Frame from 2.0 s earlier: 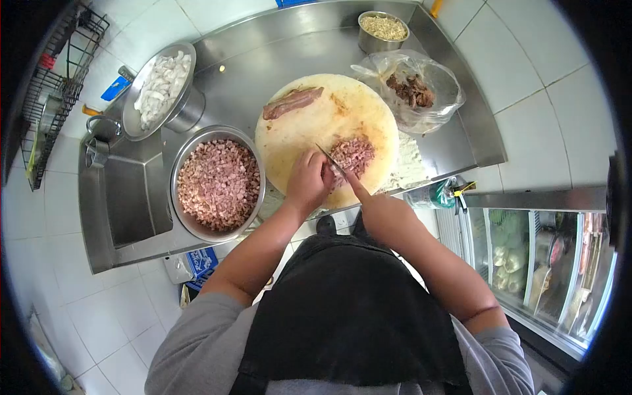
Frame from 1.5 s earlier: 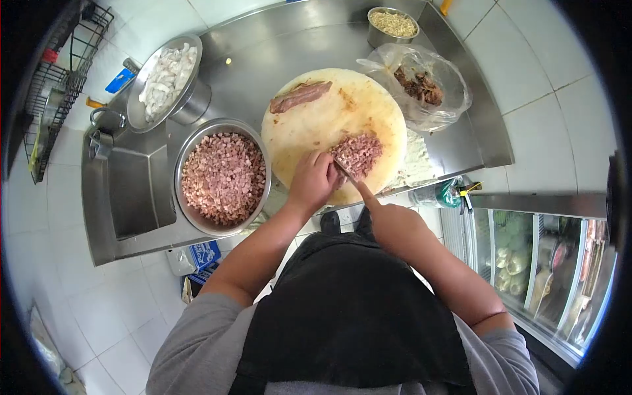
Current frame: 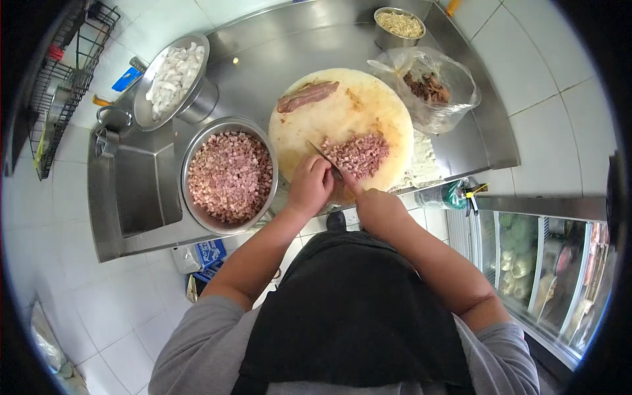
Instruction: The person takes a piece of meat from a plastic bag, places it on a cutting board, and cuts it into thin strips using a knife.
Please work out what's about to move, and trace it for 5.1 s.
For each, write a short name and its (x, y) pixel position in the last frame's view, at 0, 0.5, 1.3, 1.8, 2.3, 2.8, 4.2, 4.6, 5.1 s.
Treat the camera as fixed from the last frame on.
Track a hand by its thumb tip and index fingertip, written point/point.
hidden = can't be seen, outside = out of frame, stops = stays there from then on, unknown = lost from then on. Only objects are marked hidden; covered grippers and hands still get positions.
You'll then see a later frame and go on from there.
kitchen knife with orange handle: (333, 165) (336, 174) (344, 170) (338, 170) (337, 181) (327, 174) (342, 178) (337, 179) (330, 175)
left hand: (329, 173)/(327, 167) (337, 186)/(326, 168) (331, 180)/(331, 166) (324, 180)/(323, 173) (323, 183)/(323, 177) (325, 181)/(323, 173) (328, 185)/(326, 180) (325, 189)/(323, 182) (324, 188)/(322, 182)
right hand: (362, 205)/(350, 167) (367, 210)/(352, 173) (374, 216)/(362, 176) (369, 211)/(354, 169) (363, 216)/(348, 178) (351, 212)/(344, 177) (363, 209)/(353, 171) (362, 216)/(352, 179) (357, 207)/(343, 171)

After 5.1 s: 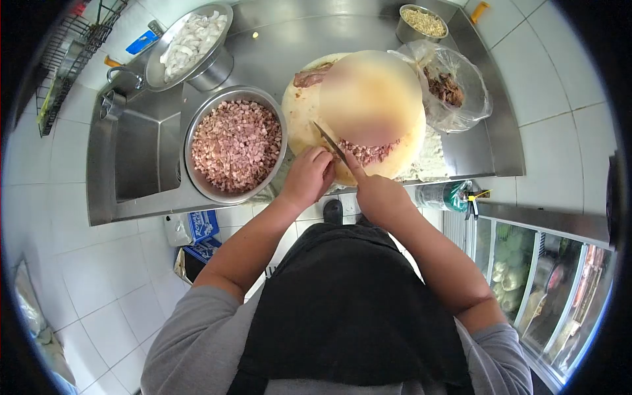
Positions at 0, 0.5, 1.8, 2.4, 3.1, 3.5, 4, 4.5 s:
kitchen knife with orange handle: (340, 153) (332, 157) (349, 155) (422, 140) (372, 153) (328, 158) (366, 122) (401, 172)
pile of diced meat: (368, 149) (368, 149) (368, 149) (368, 149) (353, 125) (245, 122) (218, 129) hidden
left hand: (332, 166)/(331, 160) (327, 172)/(323, 163) (335, 166)/(333, 160) (355, 173)/(335, 117) (372, 114)/(369, 111) (310, 96)/(308, 90) (239, 109)/(228, 103) (344, 152)/(324, 124)
right hand: (363, 189)/(354, 151) (363, 196)/(350, 159) (371, 194)/(361, 154) (428, 176)/(432, 144) (358, 169)/(367, 148) (318, 170)/(324, 139) (380, 159)/(375, 126) (409, 206)/(410, 178)

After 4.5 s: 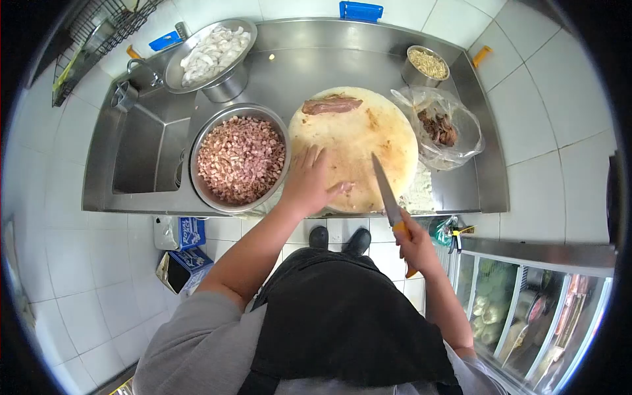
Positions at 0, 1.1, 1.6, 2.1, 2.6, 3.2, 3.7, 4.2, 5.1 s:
kitchen knife with orange handle: (390, 202) (296, 197) (378, 186) (404, 196) (398, 192) (381, 196) (389, 205) (393, 208) (380, 193)
long piece of cooked meat: (332, 105) (332, 105) (332, 105) (349, 132) (359, 191) stops
left hand: (341, 178)/(326, 151) (267, 124)/(263, 111) (305, 102)/(307, 96) (338, 141)/(340, 124) (346, 197)/(355, 183) (356, 198)/(359, 183) stops
right hand: (395, 233)/(399, 208) (304, 212)/(304, 177) (386, 220)/(389, 193) (407, 228)/(414, 202) (406, 217)/(406, 193) (408, 233)/(392, 201) (417, 249)/(402, 215) (424, 247)/(407, 215) (412, 231)/(395, 202)

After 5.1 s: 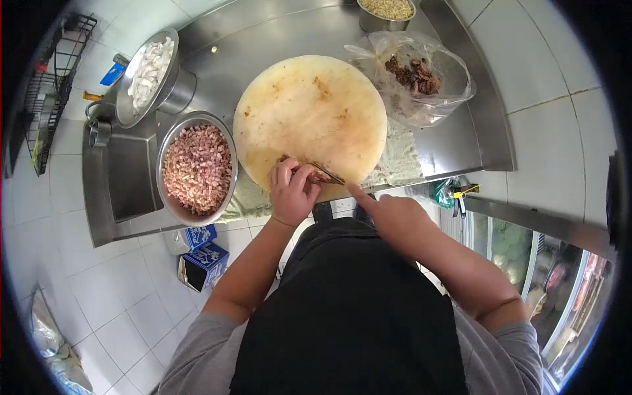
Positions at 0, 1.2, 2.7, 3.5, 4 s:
kitchen knife with orange handle: (338, 179) (344, 188) (326, 174) (327, 179) (325, 182)
long piece of cooked meat: (316, 175) (314, 174) (312, 173) (306, 171) (303, 176)
left hand: (313, 183)/(311, 169) (315, 183)/(309, 168) (314, 183)/(310, 169) (305, 177)/(299, 163) (304, 186)/(297, 169)
right hand: (384, 217)/(358, 186) (388, 226)/(359, 191) (364, 209)/(343, 173) (368, 217)/(341, 180) (372, 225)/(344, 187)

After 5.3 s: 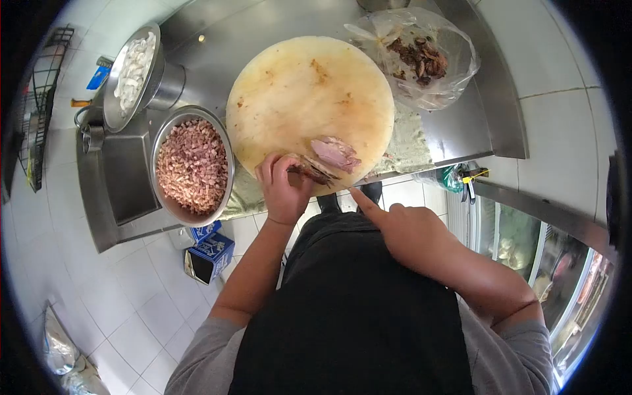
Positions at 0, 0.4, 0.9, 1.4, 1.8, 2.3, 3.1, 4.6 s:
kitchen knife with orange handle: (346, 185) (348, 183) (332, 162) (338, 180) (326, 174) (325, 168) (337, 181) (333, 184)
right hand: (392, 228)/(362, 192) (396, 220)/(364, 185) (379, 204)/(352, 165) (391, 219)/(357, 179) (373, 211)/(342, 174) (378, 198)/(345, 173) (384, 214)/(351, 183) (373, 219)/(347, 181)

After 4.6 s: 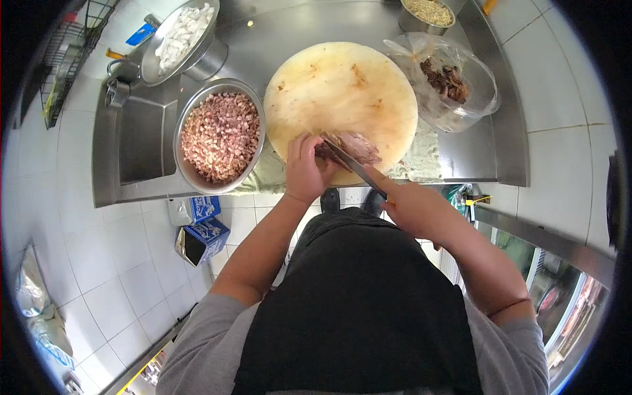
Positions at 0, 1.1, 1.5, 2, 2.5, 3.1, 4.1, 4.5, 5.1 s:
kitchen knife with orange handle: (358, 170) (354, 172) (353, 171) (368, 169) (350, 163) (356, 169) (352, 173) (342, 153) (345, 160)
left hand: (327, 159)/(318, 138) (327, 156)/(317, 137) (326, 156)/(316, 138) (321, 161)/(312, 143) (321, 155)/(313, 138) (320, 155)/(314, 139) (320, 154)/(315, 142) (313, 153)/(308, 140) (314, 153)/(311, 141)
right hand: (389, 208)/(371, 171) (375, 197)/(357, 161) (378, 200)/(358, 164) (400, 209)/(383, 168) (378, 199)/(363, 160) (383, 200)/(364, 163) (380, 206)/(362, 169) (369, 186)/(355, 148) (371, 193)/(354, 154)

